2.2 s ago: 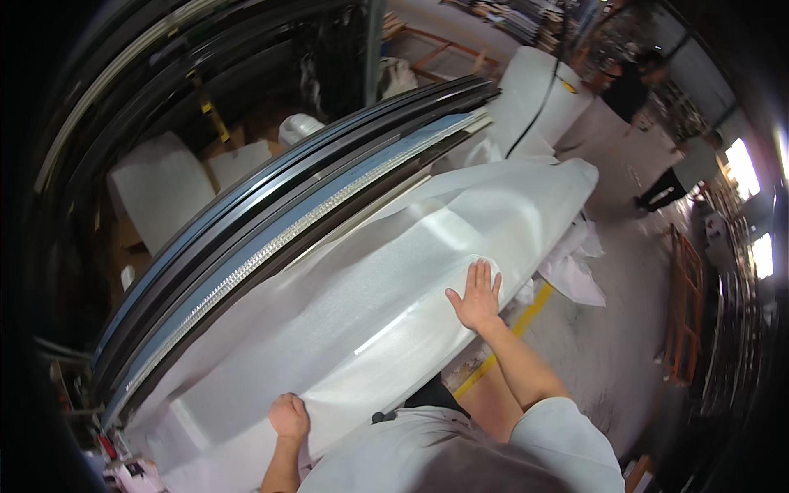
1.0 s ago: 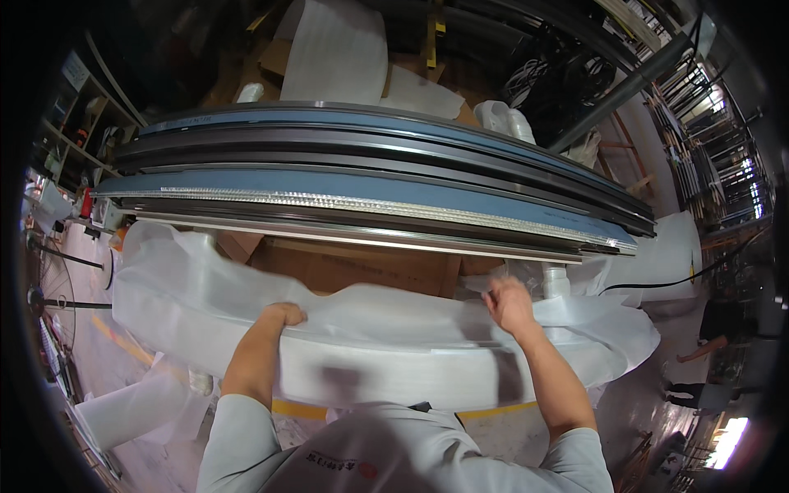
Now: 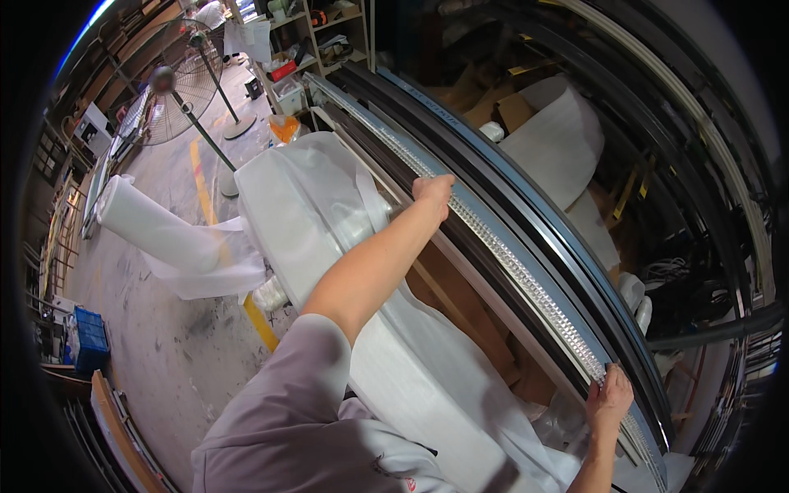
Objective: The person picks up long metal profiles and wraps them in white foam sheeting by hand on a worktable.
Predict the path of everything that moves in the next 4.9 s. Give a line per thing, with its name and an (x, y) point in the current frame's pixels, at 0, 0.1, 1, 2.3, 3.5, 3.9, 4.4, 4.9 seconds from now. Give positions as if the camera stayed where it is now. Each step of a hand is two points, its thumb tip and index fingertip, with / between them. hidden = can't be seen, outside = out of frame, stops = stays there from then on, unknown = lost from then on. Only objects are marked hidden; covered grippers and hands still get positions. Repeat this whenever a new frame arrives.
long flat blue panel: (518, 256) (519, 263) (501, 370) (461, 330) stops
bundle of cream and silver profiles: (487, 286) (487, 286) (487, 286) (493, 321) (473, 346) (443, 320) stops
long cream grooved profile: hidden hidden (562, 318) (562, 318) (562, 318) (530, 307) (517, 298) (506, 294)
left hand: (452, 174)/(437, 185) (449, 178)/(436, 186) (388, 264)/(396, 260) (406, 198)/(402, 221) (389, 268)/(386, 291) (393, 317)/(395, 328) (402, 339)/(407, 343) (418, 349)/(424, 350)
right hand: (598, 386)/(611, 366) (594, 393)/(608, 373) (523, 429)/(533, 418) (550, 412)/(552, 411) (535, 441)/(542, 444) (561, 378)/(580, 361) (574, 367)/(577, 361) (568, 370)/(572, 365)

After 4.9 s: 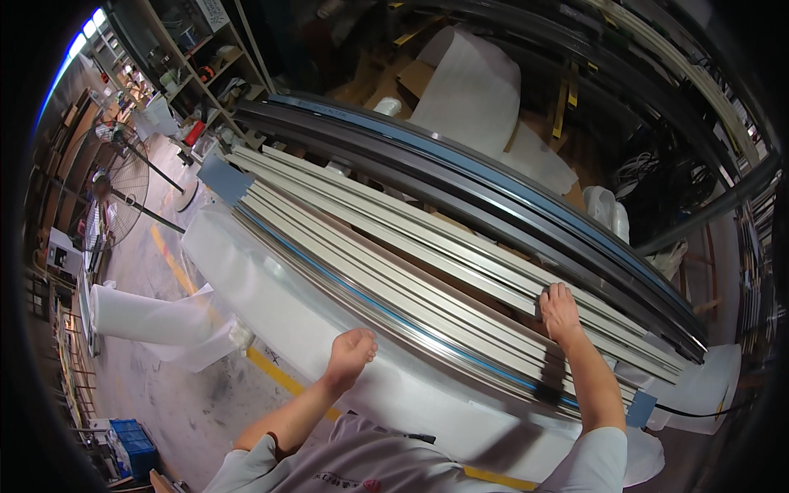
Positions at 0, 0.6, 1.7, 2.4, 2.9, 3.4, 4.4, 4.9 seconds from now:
long cream grooved profile: (450, 255) (454, 251) (439, 239) (382, 243) (515, 430) (514, 434) (495, 430) (396, 392)
left hand: (369, 340)/(376, 339) (375, 345)/(381, 342) (454, 257)/(466, 265) (410, 256)/(427, 247) (358, 352)/(371, 347) (427, 354)/(423, 340) (378, 379)/(370, 350) (376, 407)/(370, 391)
right hand: (548, 308)/(551, 301) (535, 322)/(550, 295) (571, 310)/(581, 288) (598, 387)/(627, 327) (490, 457)/(502, 443) (460, 447)/(474, 434) (506, 466)/(522, 448) (509, 460)/(529, 437)

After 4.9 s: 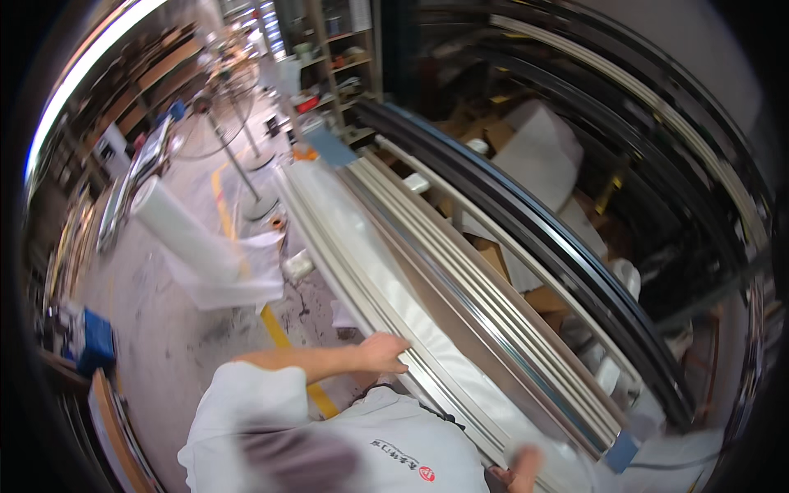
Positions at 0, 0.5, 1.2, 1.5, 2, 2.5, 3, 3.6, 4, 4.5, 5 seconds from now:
long cream grooved profile: (413, 364) (402, 355) (400, 360) (404, 357) (404, 356) (434, 346) (489, 397) (497, 410) (498, 413) (501, 410) (506, 410)
long cream grooved profile: hidden hidden hidden hidden hidden (420, 370) (420, 370) (491, 435) (486, 435) (489, 433) (495, 436)
left hand: (395, 366)/(394, 351) (377, 354)/(396, 335) (376, 363)/(395, 344) (377, 360)/(392, 346) (383, 355)/(397, 342) (405, 338)/(422, 325) (393, 332)/(418, 316) (397, 328)/(410, 310) (416, 329)/(416, 318) (416, 327)/(416, 319) (427, 329)/(424, 321)
right hand: (493, 469)/(518, 447) (508, 465)/(525, 446) (509, 470)/(524, 455) (515, 467)/(525, 457) (511, 469)/(524, 459) (533, 456)/(555, 429) (529, 438)/(535, 429) (489, 443)/(525, 429) (471, 446)/(508, 432) (478, 450)/(512, 435) (485, 452)/(522, 446)

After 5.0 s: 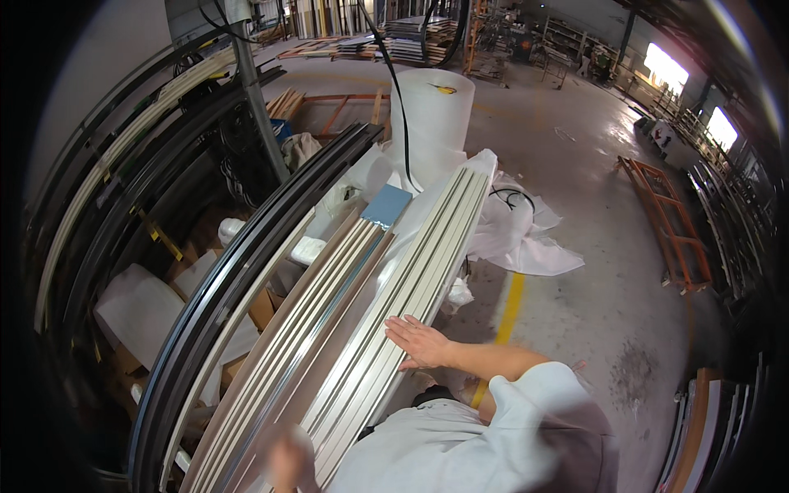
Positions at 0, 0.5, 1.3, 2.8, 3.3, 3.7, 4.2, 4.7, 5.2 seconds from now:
white foam sheet: (357, 314) (357, 314) (357, 314) (357, 314) (397, 310) (397, 293) (400, 276) (395, 270) (395, 270)
long cream grooved profile: (355, 357) (360, 347) (353, 346) (386, 320) (407, 302) (408, 300) (407, 302) (402, 298) (398, 299)
long cream grooved profile: (376, 372) (390, 362) (396, 347) (399, 279) (427, 252) (432, 250) (432, 250) (457, 236) (457, 230)
left hand: (297, 443)/(290, 446) (309, 416)/(307, 424) (346, 378)/(333, 375) (427, 282)/(408, 270) (453, 220)/(442, 217) (448, 221)/(441, 219) (452, 218)/(441, 214) (447, 213)/(438, 209) (446, 215)/(437, 207)
right hand: (402, 367)/(389, 333) (408, 346)/(431, 336) (396, 334)/(388, 342) (465, 183)/(464, 184) (441, 192)/(442, 191) (431, 186)/(434, 183) (433, 172)/(433, 170) (477, 209)/(475, 214) (480, 206)/(480, 209)

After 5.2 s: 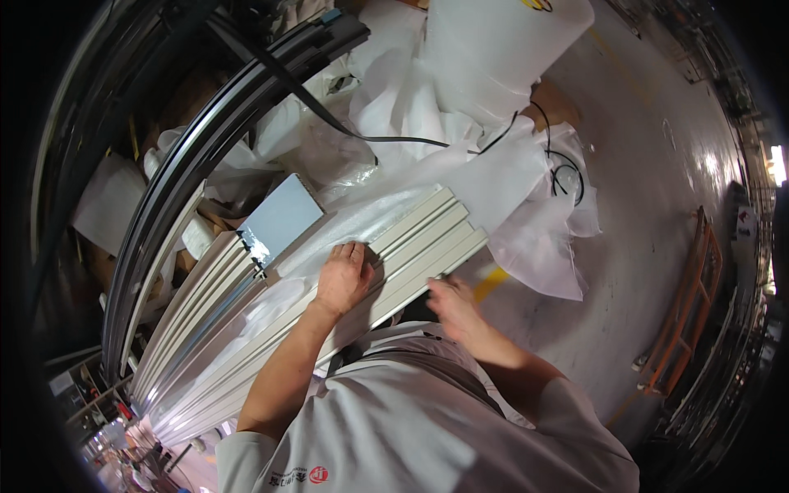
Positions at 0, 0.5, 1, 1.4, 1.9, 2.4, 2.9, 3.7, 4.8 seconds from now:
long cream grooved profile: (271, 335) (271, 339) (270, 339) (269, 342) (260, 344) (264, 343) (252, 356) (203, 428) (203, 428)
long cream grooved profile: (345, 328) (275, 366) (274, 367) (271, 368) (274, 370) (280, 369) (270, 377) (239, 400) (220, 420)
left hand: (365, 268)/(359, 245) (355, 300)/(336, 272) (358, 298)/(337, 271) (359, 297)/(338, 272) (358, 295)/(337, 271) (356, 294)/(337, 274) (354, 293)/(337, 275) (237, 412)/(238, 405) (224, 385)/(233, 384)
right hand: (432, 276)/(438, 269) (469, 248)/(485, 226) (467, 245)/(478, 221) (461, 232)/(469, 212) (456, 218)/(455, 194) (456, 222)/(455, 202) (420, 283)/(414, 245) (426, 308)/(407, 306) (408, 279)/(391, 270)

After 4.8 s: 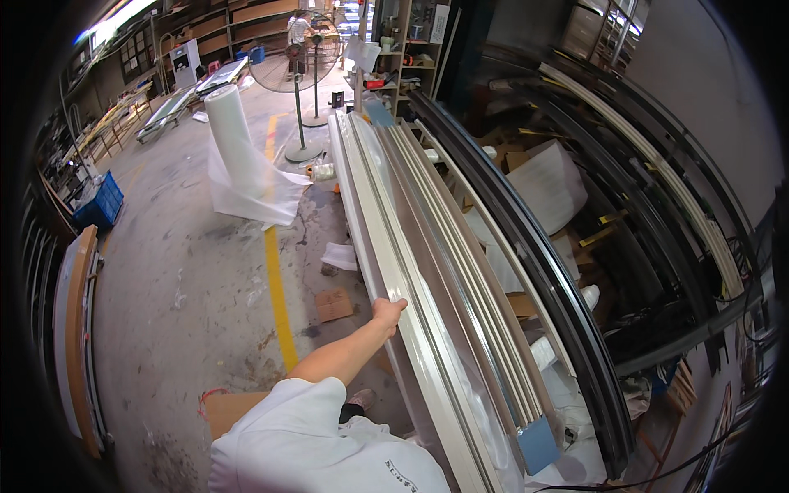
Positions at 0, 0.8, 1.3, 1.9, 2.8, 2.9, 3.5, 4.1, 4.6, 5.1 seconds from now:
long cream grooved profile: (419, 302) (483, 462) (447, 400) (452, 410) (438, 386) (439, 388) (439, 388) (430, 330) (430, 330) (437, 328)
long cream grooved profile: (394, 302) (433, 439) (414, 395) (410, 391) (420, 397) (419, 396) (410, 387) (393, 331) (398, 339) (404, 336)
left hand: (404, 301)/(398, 307) (411, 306)/(403, 287) (401, 296)/(396, 275) (383, 317)/(397, 307) (376, 306)/(390, 305) (376, 306)/(391, 306) (374, 313)/(389, 310) (391, 334)/(390, 333) (393, 332)/(395, 330) (435, 346)/(442, 338)
right hand: outside outside outside outside outside outside outside outside outside outside/(502, 491)

